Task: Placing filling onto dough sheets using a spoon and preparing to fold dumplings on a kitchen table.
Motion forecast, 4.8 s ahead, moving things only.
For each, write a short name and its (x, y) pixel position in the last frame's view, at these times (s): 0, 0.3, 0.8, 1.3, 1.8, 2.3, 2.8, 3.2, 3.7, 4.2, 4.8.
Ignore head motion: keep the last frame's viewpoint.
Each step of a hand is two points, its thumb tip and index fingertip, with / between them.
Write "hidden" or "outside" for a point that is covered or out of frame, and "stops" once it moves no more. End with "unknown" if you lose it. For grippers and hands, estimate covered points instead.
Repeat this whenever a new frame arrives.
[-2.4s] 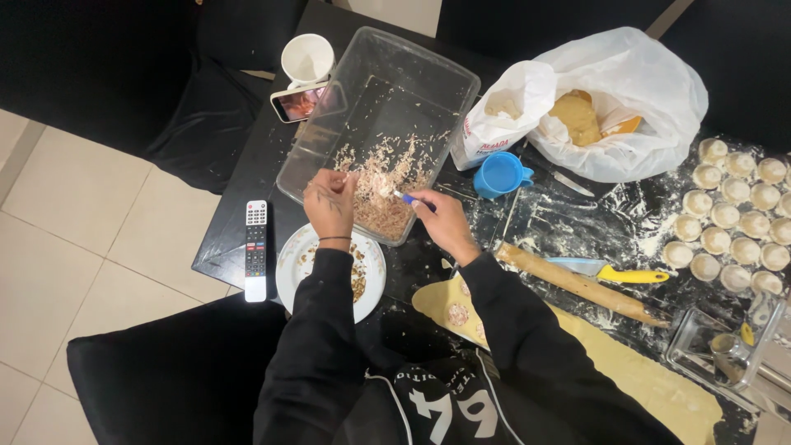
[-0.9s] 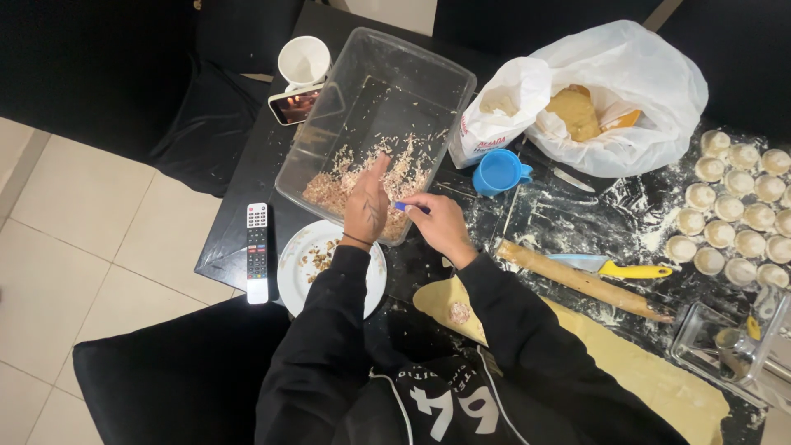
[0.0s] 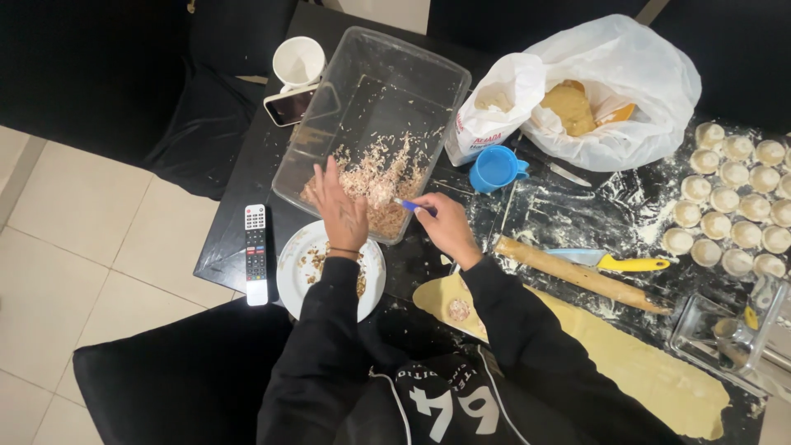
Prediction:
blue-handled spoon: (405, 204) (412, 203) (476, 223) (558, 327) (542, 334) (538, 338) (539, 339) (548, 343) (572, 343) (528, 274) hidden
spoonful of pink filling: (382, 195) (387, 187) (448, 198) (524, 308) (507, 318) hidden hidden hidden hidden (510, 315) (510, 315)
left hand: (365, 195)/(332, 160) (382, 215)/(347, 187) (410, 256)/(385, 227) (484, 315)/(487, 286) (503, 352)/(518, 319) (508, 367)/(522, 327) (507, 362)/(520, 323) (503, 358)/(517, 322) (515, 351)/(525, 312) (464, 297)/(455, 261) (360, 289)/(344, 268)
right hand: (417, 209)/(414, 201) (422, 213)/(420, 204) (496, 233)/(494, 224) (595, 332)/(582, 328) (570, 337)/(560, 334) (562, 340)/(552, 337) (566, 343)/(555, 344) (573, 343)/(562, 344) (605, 346)/(591, 348) (550, 282)/(544, 273) (375, 215)/(376, 211)

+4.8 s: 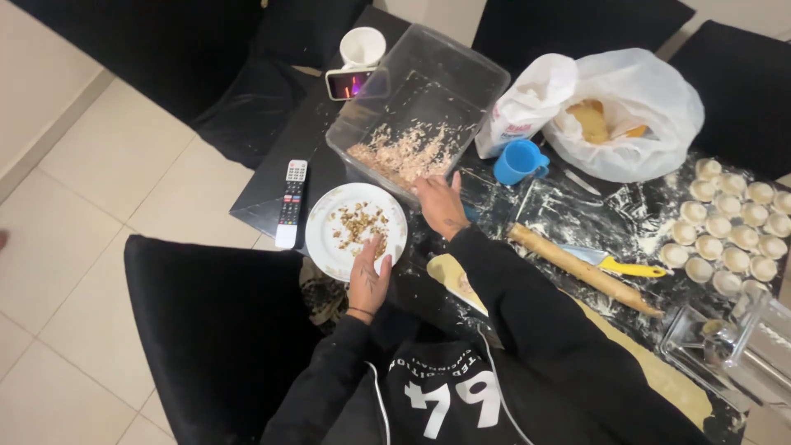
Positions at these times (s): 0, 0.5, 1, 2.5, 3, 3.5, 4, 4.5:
pinch of chopped nuts: hidden hidden (367, 232) (376, 248) (395, 262) (475, 283) (552, 336) (551, 336)
left hand: (389, 257)/(376, 236) (353, 268)/(348, 250) (350, 277)/(345, 263) (341, 255)/(337, 244) (341, 248)/(336, 249) (407, 254)/(403, 255) (494, 312)/(491, 306) (538, 331)/(534, 327)
right hand: (414, 191)/(415, 188) (401, 208)/(402, 201) (369, 236)/(365, 230) (375, 247)/(377, 244) (397, 258)/(396, 254) (476, 286)/(473, 281) (556, 337)/(554, 332) (551, 337)/(552, 333)

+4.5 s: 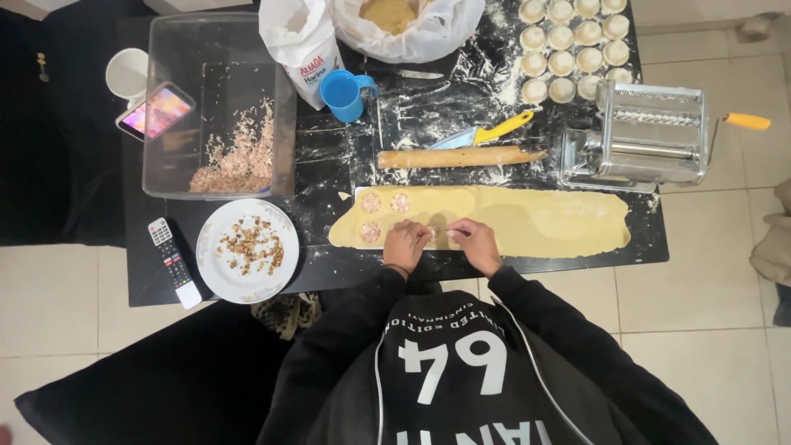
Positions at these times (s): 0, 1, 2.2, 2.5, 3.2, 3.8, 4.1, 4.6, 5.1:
pinch of chopped nuts: (450, 231) (449, 225) (432, 223) (432, 224) (428, 224) (428, 224) hidden hidden hidden
left hand: (430, 235)/(425, 234) (439, 226)/(433, 227) (417, 233)/(420, 227) (418, 239)/(423, 225) (426, 239)/(425, 233) (426, 247)/(427, 241) (425, 249)/(429, 242) (438, 237)/(414, 192) (439, 243)/(421, 211)
right hand: (449, 232)/(450, 228) (450, 226)/(451, 224) (436, 228)/(434, 224) (431, 230)/(435, 226) (452, 240)/(447, 230) (443, 239)/(442, 233) (434, 234)/(435, 230) (445, 239)/(430, 225) (443, 245)/(431, 226)

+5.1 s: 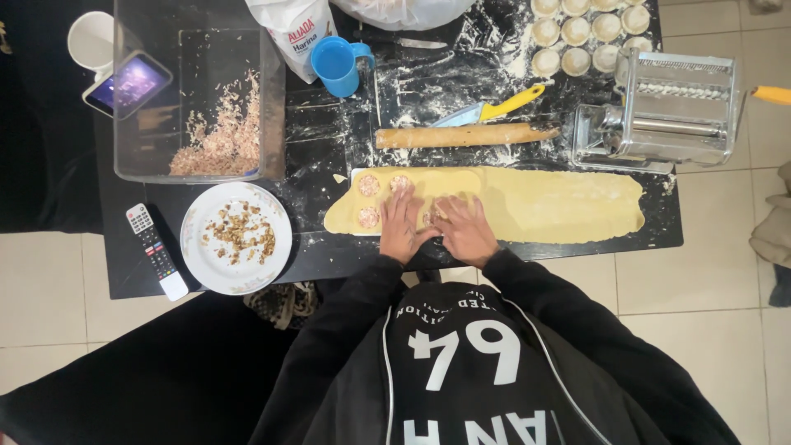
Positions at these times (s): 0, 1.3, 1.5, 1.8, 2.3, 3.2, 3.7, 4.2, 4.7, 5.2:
left hand: (440, 233)/(421, 200) (433, 232)/(428, 212) (433, 232)/(427, 212) (430, 233)/(426, 213) (430, 232)/(419, 222) (432, 233)/(424, 219) (432, 233)/(425, 210) (425, 231)/(409, 203) (426, 231)/(426, 210) (424, 230)/(423, 216)

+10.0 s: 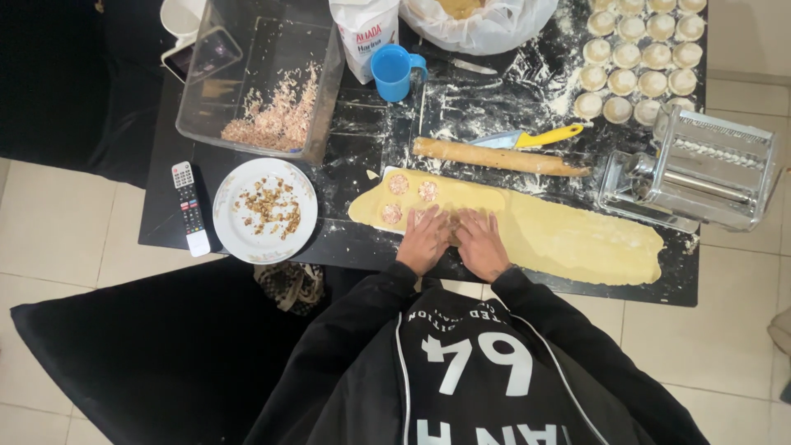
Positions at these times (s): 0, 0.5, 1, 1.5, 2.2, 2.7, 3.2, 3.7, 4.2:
blue-handled spoon: hidden hidden hidden hidden hidden (274, 125) (273, 131) (294, 128) (277, 115)
left hand: (447, 245)/(452, 226) (436, 235)/(436, 227) (412, 221)/(411, 216) (351, 202)/(350, 193) (246, 166)/(238, 157) (260, 166)/(242, 151) (263, 168)/(245, 155) (261, 168)/(242, 154) (260, 170)/(237, 154)
right hand: (463, 247)/(458, 230) (473, 234)/(469, 223) (464, 218)/(469, 216) (376, 186)/(370, 171) (281, 169)/(282, 161) (271, 114)/(270, 112) (256, 101)/(263, 106) (294, 89)/(292, 103) (265, 82)/(271, 91)

